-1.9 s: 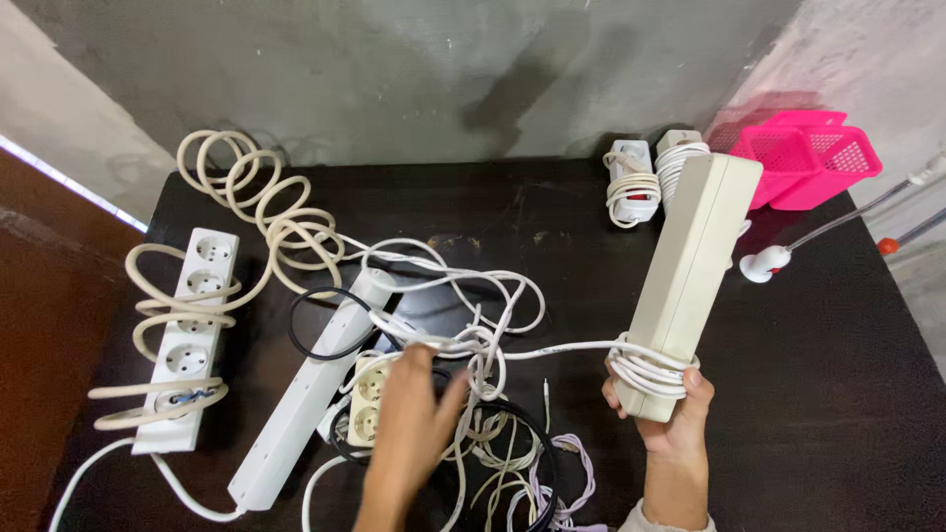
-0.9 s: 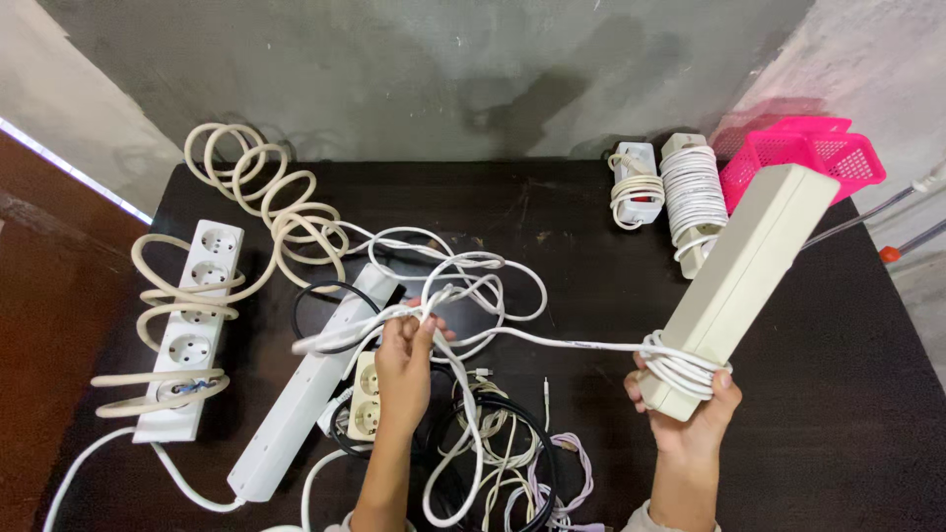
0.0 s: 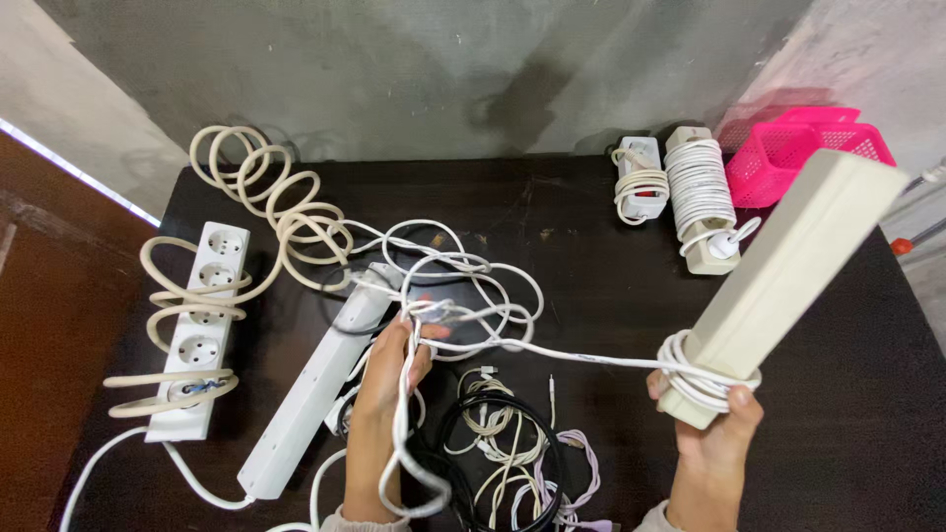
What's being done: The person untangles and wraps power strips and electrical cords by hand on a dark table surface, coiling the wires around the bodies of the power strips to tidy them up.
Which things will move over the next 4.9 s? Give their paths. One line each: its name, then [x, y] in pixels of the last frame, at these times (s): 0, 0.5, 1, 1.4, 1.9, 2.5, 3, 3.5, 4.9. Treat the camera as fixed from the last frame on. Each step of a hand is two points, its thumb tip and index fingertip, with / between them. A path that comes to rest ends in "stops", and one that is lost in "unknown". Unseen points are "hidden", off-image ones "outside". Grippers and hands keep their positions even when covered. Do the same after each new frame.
cream four-socket power strip with white cord: [769, 293] [693, 292] [621, 294] [601, 302] [536, 304] [548, 301] [523, 313] [543, 311] [458, 281]
left hand: [405, 320]/[428, 301] [456, 327]/[450, 327] [594, 434]/[579, 364] [576, 419]/[579, 382] [553, 422]/[541, 398] [544, 410]/[531, 386] [526, 400]/[526, 388] [548, 417]/[550, 376] [535, 334]/[510, 302]
right hand: [733, 384]/[698, 334] [674, 391]/[670, 339] [631, 402]/[613, 345] [619, 397]/[599, 344] [581, 424]/[568, 339] [561, 417]/[583, 354] [557, 422]/[585, 346] [564, 414]/[599, 350] [564, 340]/[554, 283]

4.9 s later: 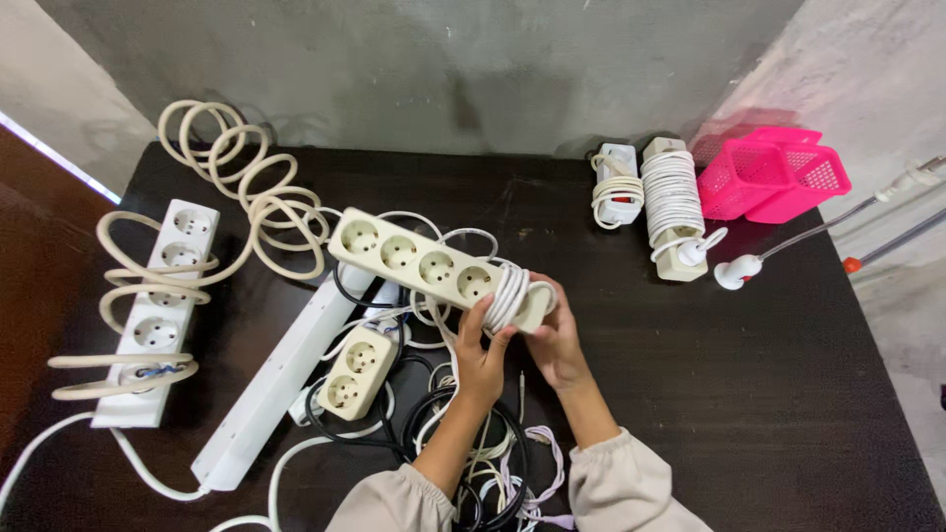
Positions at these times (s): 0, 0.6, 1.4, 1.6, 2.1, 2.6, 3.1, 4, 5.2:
cream four-socket power strip with white cord: [440, 270] [471, 270] [477, 281] [494, 287] [533, 295] [565, 397] [571, 410] [558, 344] [529, 342]
left hand: [513, 326]/[490, 294] [526, 327]/[517, 289] [523, 333]/[502, 320] [530, 331]/[508, 324] [527, 336]/[518, 318] [538, 367]/[520, 349] [548, 362]/[527, 351] [551, 386]/[562, 300] [573, 385]/[560, 315]
right hand: [541, 331]/[534, 278] [535, 326]/[546, 287] [558, 322]/[546, 287] [583, 317]/[560, 287] [635, 310]/[599, 280] [647, 313]/[587, 288] [646, 332]/[584, 312] [600, 389]/[635, 325] [591, 369]/[577, 306]

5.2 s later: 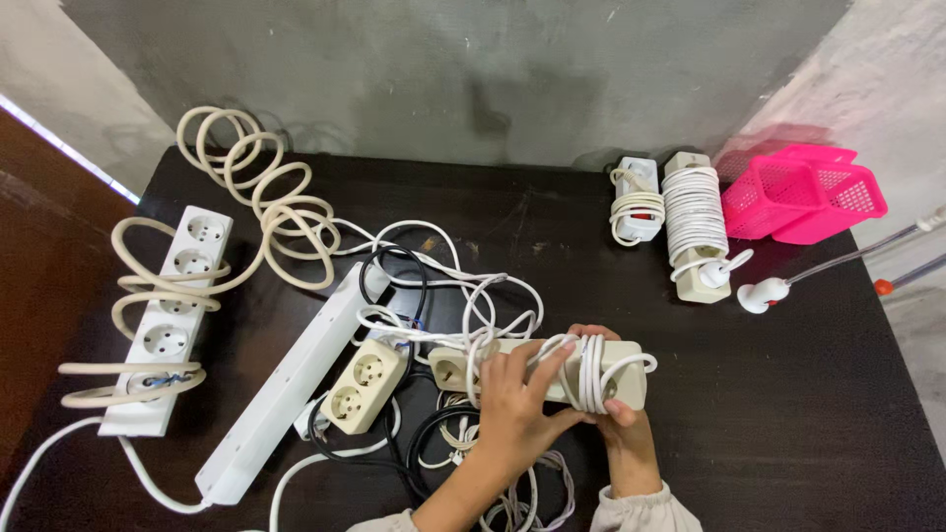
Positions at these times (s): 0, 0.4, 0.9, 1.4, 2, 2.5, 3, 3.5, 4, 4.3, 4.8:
cream four-socket power strip with white cord: [538, 371] [520, 371] [514, 358] [512, 366] [506, 357] [509, 357] [504, 356] [544, 370] [545, 391] [544, 386] [563, 368]
left hand: [584, 418]/[571, 345] [568, 407]/[587, 355] [576, 389]/[558, 326] [581, 406]/[570, 338] [567, 401]/[579, 346] [570, 397]/[575, 345] [571, 398]/[553, 345] [592, 421]/[545, 360] [422, 344]/[427, 318] [451, 354]/[447, 316] [368, 295]/[364, 287]
right hand: [604, 402]/[588, 331] [593, 395]/[565, 330] [612, 370]/[576, 318] [586, 362]/[573, 336] [582, 368]/[579, 340] [584, 364]/[575, 327] [575, 376]/[569, 330] [604, 411]/[603, 353] [609, 439]/[602, 373] [606, 432]/[599, 371] [636, 405]/[634, 350]

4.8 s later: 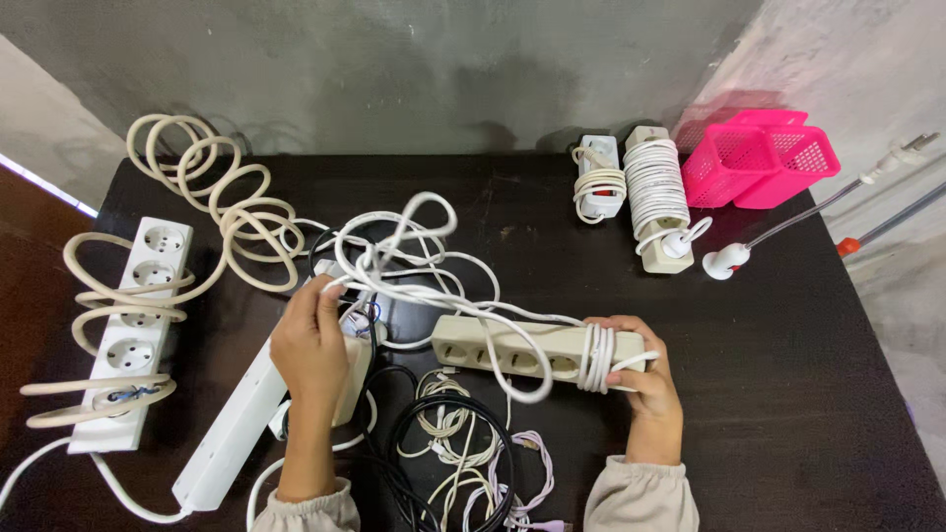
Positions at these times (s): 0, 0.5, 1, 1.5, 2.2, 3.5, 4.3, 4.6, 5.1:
cream four-socket power strip with white cord: [538, 350] [555, 351] [609, 326] [607, 298] [572, 289] [564, 394] [563, 418] [567, 344] [572, 301]
left hand: [334, 287]/[331, 280] [272, 277]/[274, 276] [169, 320]/[191, 330] [242, 340]/[254, 345] [452, 418]/[439, 375] [366, 361]/[336, 313] [367, 335]/[358, 313] [353, 324]/[346, 303] [389, 338]/[394, 322]
right hand: [610, 381]/[606, 328] [630, 377]/[623, 324] [686, 363]/[691, 319] [687, 354]/[686, 316] [664, 341]/[642, 302] [671, 374]/[626, 330] [679, 399]/[637, 352] [668, 344]/[634, 319] [651, 318]/[641, 305]

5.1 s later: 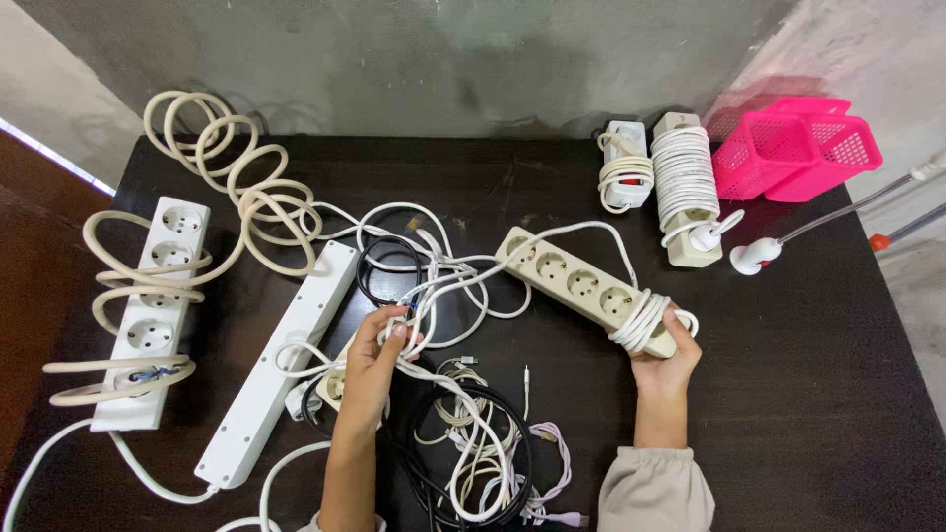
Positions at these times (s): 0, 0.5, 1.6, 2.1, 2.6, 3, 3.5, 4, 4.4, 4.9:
cream four-socket power strip with white cord: [588, 291] [582, 276] [523, 356] [515, 355] [518, 353] [535, 341] [599, 326] [703, 331] [710, 335] [623, 331]
left hand: [401, 327]/[406, 311] [411, 338]/[412, 327] [409, 337]/[426, 323] [450, 374]/[438, 310] [473, 390]/[428, 290] [479, 382]/[454, 339] [378, 338]/[369, 325] [205, 325]/[195, 325] [266, 337]/[259, 334] [379, 395]/[384, 380]
right hand: [671, 311]/[661, 297] [653, 304]/[651, 293] [525, 439]/[493, 377] [510, 442]/[470, 382] [501, 445]/[478, 395] [524, 415]/[551, 383] [594, 378]/[660, 361] [730, 382]/[793, 384] [789, 425]/[805, 414] [728, 404]/[726, 361]

